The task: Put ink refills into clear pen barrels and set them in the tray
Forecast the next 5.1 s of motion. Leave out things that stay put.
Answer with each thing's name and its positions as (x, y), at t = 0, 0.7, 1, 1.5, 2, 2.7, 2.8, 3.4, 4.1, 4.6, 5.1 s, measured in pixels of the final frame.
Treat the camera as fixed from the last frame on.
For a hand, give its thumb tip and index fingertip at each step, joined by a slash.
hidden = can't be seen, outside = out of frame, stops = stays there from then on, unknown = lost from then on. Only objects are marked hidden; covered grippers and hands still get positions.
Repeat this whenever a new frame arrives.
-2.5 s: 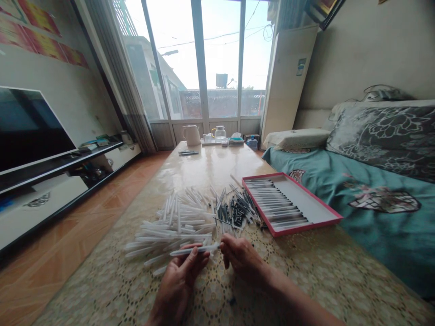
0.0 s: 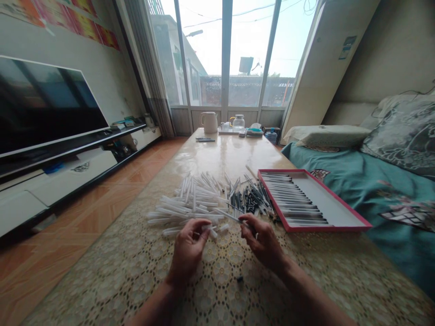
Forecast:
clear pen barrel: (232, 217) (222, 230) (222, 232) (223, 234) (286, 193) hidden hidden hidden hidden hidden hidden
clear pen barrel: hidden hidden hidden hidden hidden hidden hidden (208, 217) (201, 223) (200, 224) (192, 222)
left hand: (210, 229)/(212, 225) (211, 226)/(212, 225) (213, 227)/(213, 228) (214, 229)/(214, 224) (209, 223)/(207, 218) (208, 225)/(208, 221) (208, 226)/(208, 224) (211, 230)/(211, 225) (205, 221)/(206, 222) (204, 220)/(204, 224) (196, 218)/(196, 221)
right hand: (243, 227)/(238, 225) (236, 236)/(233, 236) (234, 236)/(236, 242) (232, 238)/(234, 247) (293, 201)/(289, 200) (290, 210)/(286, 210) (271, 214)/(267, 217) (227, 219)/(220, 217) (238, 211)/(236, 212) (240, 204)/(243, 206) (239, 218)/(234, 216)

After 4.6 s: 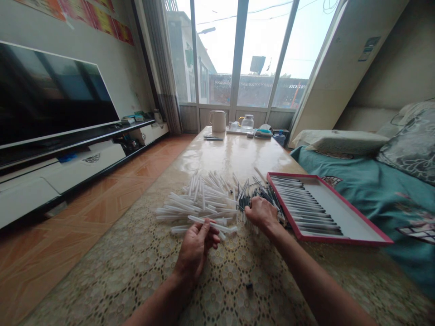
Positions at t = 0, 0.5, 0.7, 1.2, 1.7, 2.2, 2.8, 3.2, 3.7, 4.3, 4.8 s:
clear pen barrel: (209, 224) (201, 221) (196, 221) (200, 220) (210, 219) (211, 224) (212, 224) stops
black ink refill: hidden (237, 210) (235, 227) (234, 226) hidden hidden hidden hidden hidden hidden hidden
small black pen end plug: (249, 286) (249, 286) (249, 286) (249, 286) (249, 286) (245, 258) (239, 228) stops
left hand: (214, 220)/(213, 224) (205, 218)/(205, 220) (198, 218)/(199, 220) (204, 219)/(205, 219) (207, 224)/(208, 219) (214, 225)/(213, 220) (217, 224)/(214, 222) (217, 224)/(214, 222) (219, 225)/(217, 223) stops
right hand: (249, 206)/(251, 209) (250, 221)/(244, 218) (250, 232)/(244, 234) (249, 234)/(243, 234) (249, 238)/(249, 244) (250, 267)/(250, 266) (239, 232)/(240, 231) (240, 232)/(239, 228) (238, 233)/(239, 232) (238, 231)/(238, 234) (239, 232)/(238, 238)

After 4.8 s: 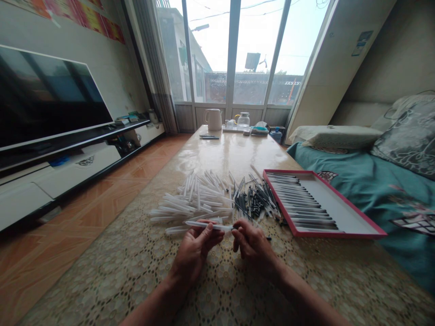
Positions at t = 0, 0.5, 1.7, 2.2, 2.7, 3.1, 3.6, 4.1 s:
clear pen barrel: (209, 225) (210, 226) (212, 225) (212, 224) (216, 229) (231, 212) (234, 214) (225, 229)
left hand: (215, 225)/(214, 223) (216, 225)/(214, 224) (212, 223)/(210, 222) (212, 223)/(208, 222) (220, 229)/(219, 226) (217, 239)/(225, 231) (213, 227)/(208, 220) (203, 218)/(203, 218)
right hand: (233, 231)/(233, 237) (234, 228)/(236, 241) (237, 225)/(237, 236) (236, 226)/(237, 235) (233, 233)/(229, 231) (243, 222)/(239, 225) (241, 227)/(238, 225) (241, 239)/(238, 239)

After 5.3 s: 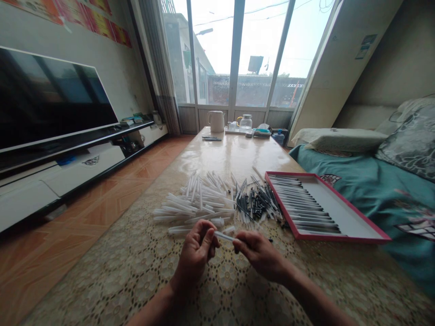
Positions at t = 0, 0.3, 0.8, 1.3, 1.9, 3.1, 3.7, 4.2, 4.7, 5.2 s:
clear pen barrel: (225, 237) (232, 219) (312, 211) (313, 230) hidden hidden hidden hidden hidden hidden
clear pen barrel: hidden hidden hidden hidden (216, 215) (212, 224) (197, 222) (197, 221) (215, 229) (208, 222)
clear pen cap: (212, 233) (220, 211) hidden hidden hidden hidden hidden hidden hidden hidden
left hand: (216, 229)/(214, 232) (216, 225)/(212, 216) (214, 223)/(210, 217) (213, 223)/(210, 218) (200, 218)/(196, 216) (213, 223)/(214, 222) (197, 221)/(198, 221) (197, 221)/(197, 221) (218, 228)/(221, 226) (205, 224)/(207, 220)
right hand: (233, 242)/(237, 255) (243, 226)/(242, 233) (315, 209)/(310, 208) (323, 224)/(315, 222) (239, 215)/(233, 210) (253, 217)/(251, 217) (253, 224)/(251, 225) (249, 229)/(248, 233) (246, 232)/(238, 228) (263, 219)/(259, 215)

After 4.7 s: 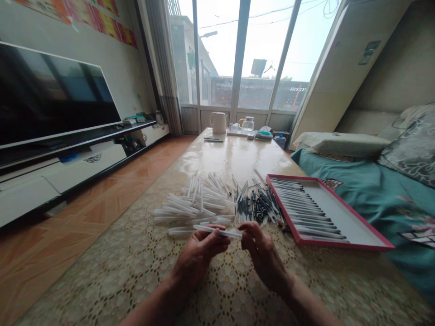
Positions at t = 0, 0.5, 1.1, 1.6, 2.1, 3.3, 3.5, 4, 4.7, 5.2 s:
clear pen barrel: (216, 231) (209, 223) (210, 225) (211, 226) (213, 227) stops
left hand: (219, 230)/(222, 228) (206, 226)/(208, 222) (211, 226)/(211, 222) (214, 227)/(214, 223) (216, 228)/(217, 225) stops
right hand: (248, 235)/(240, 231) (264, 222)/(260, 218) (261, 221)/(255, 217) (239, 234)/(240, 232) (238, 233)/(239, 233) (242, 231)/(241, 244) (240, 233)/(239, 235) stops

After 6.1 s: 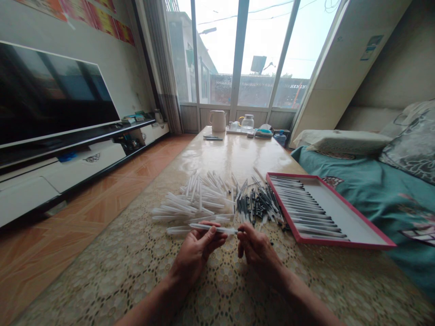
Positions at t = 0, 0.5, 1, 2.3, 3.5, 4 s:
clear pen barrel: (213, 228) (213, 229) (217, 231) (229, 231) (226, 239) (227, 241)
clear pen cap: hidden hidden hidden (208, 226) (215, 236) (216, 237)
left hand: (218, 228)/(217, 226) (219, 229)/(217, 227) (222, 234)/(222, 225) (208, 224)/(208, 223) (219, 234)/(217, 236) (221, 236)/(218, 238)
right hand: (239, 234)/(238, 242) (239, 235)/(240, 245) (235, 239)/(231, 240) (242, 238)/(242, 242) (235, 244)/(239, 254) (233, 246)/(236, 261)

